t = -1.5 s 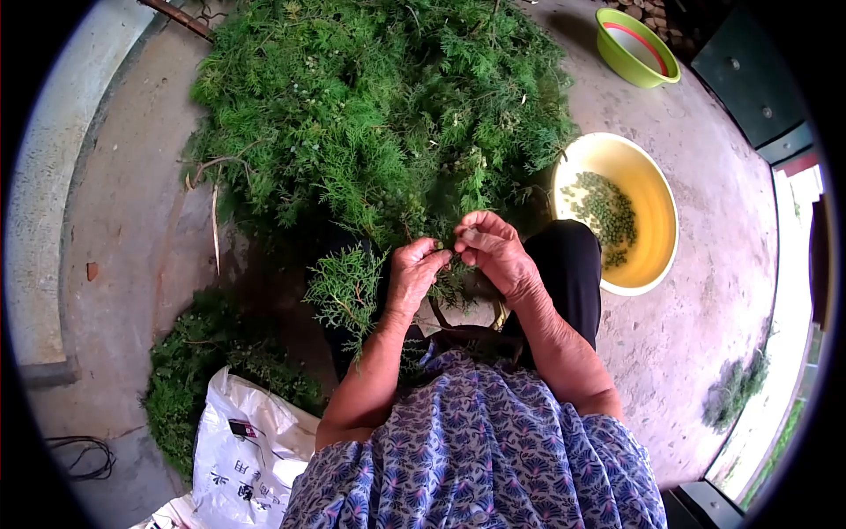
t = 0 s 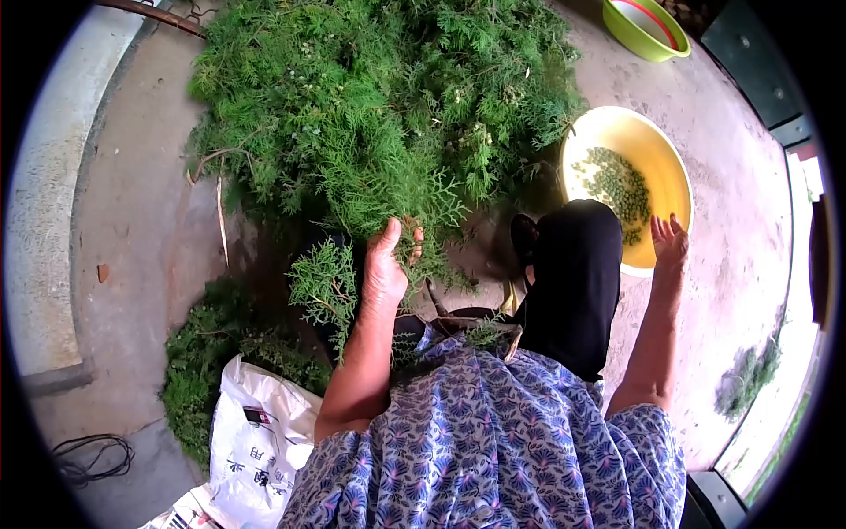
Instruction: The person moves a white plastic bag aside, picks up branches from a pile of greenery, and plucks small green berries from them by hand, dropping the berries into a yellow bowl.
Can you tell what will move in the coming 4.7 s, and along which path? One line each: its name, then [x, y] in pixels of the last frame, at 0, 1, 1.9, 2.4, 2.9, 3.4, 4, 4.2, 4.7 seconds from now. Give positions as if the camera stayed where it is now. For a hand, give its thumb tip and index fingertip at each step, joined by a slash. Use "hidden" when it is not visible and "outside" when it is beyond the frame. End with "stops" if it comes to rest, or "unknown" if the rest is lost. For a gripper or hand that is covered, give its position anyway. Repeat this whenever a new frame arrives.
leafy cypress branch with green berries: [416, 251] [429, 228] [447, 239] [443, 232] [438, 239] [458, 256] [452, 258] stops
left hand: [394, 219]/[414, 224] [437, 246]/[430, 236] [374, 279]/[373, 277] [360, 217]/[361, 204] [471, 236]/[476, 232] [474, 289]/[488, 281] [477, 301]/[488, 277] [470, 285]/[478, 271] [429, 224]/[424, 226]
right hand: [672, 216]/[670, 213] [473, 214]/[469, 223] [497, 207]/[488, 227] [483, 215]/[477, 227] [466, 266]/[468, 254] [494, 272]/[497, 272] [474, 298]/[466, 264] [488, 302]/[479, 269] [493, 307]/[484, 291]

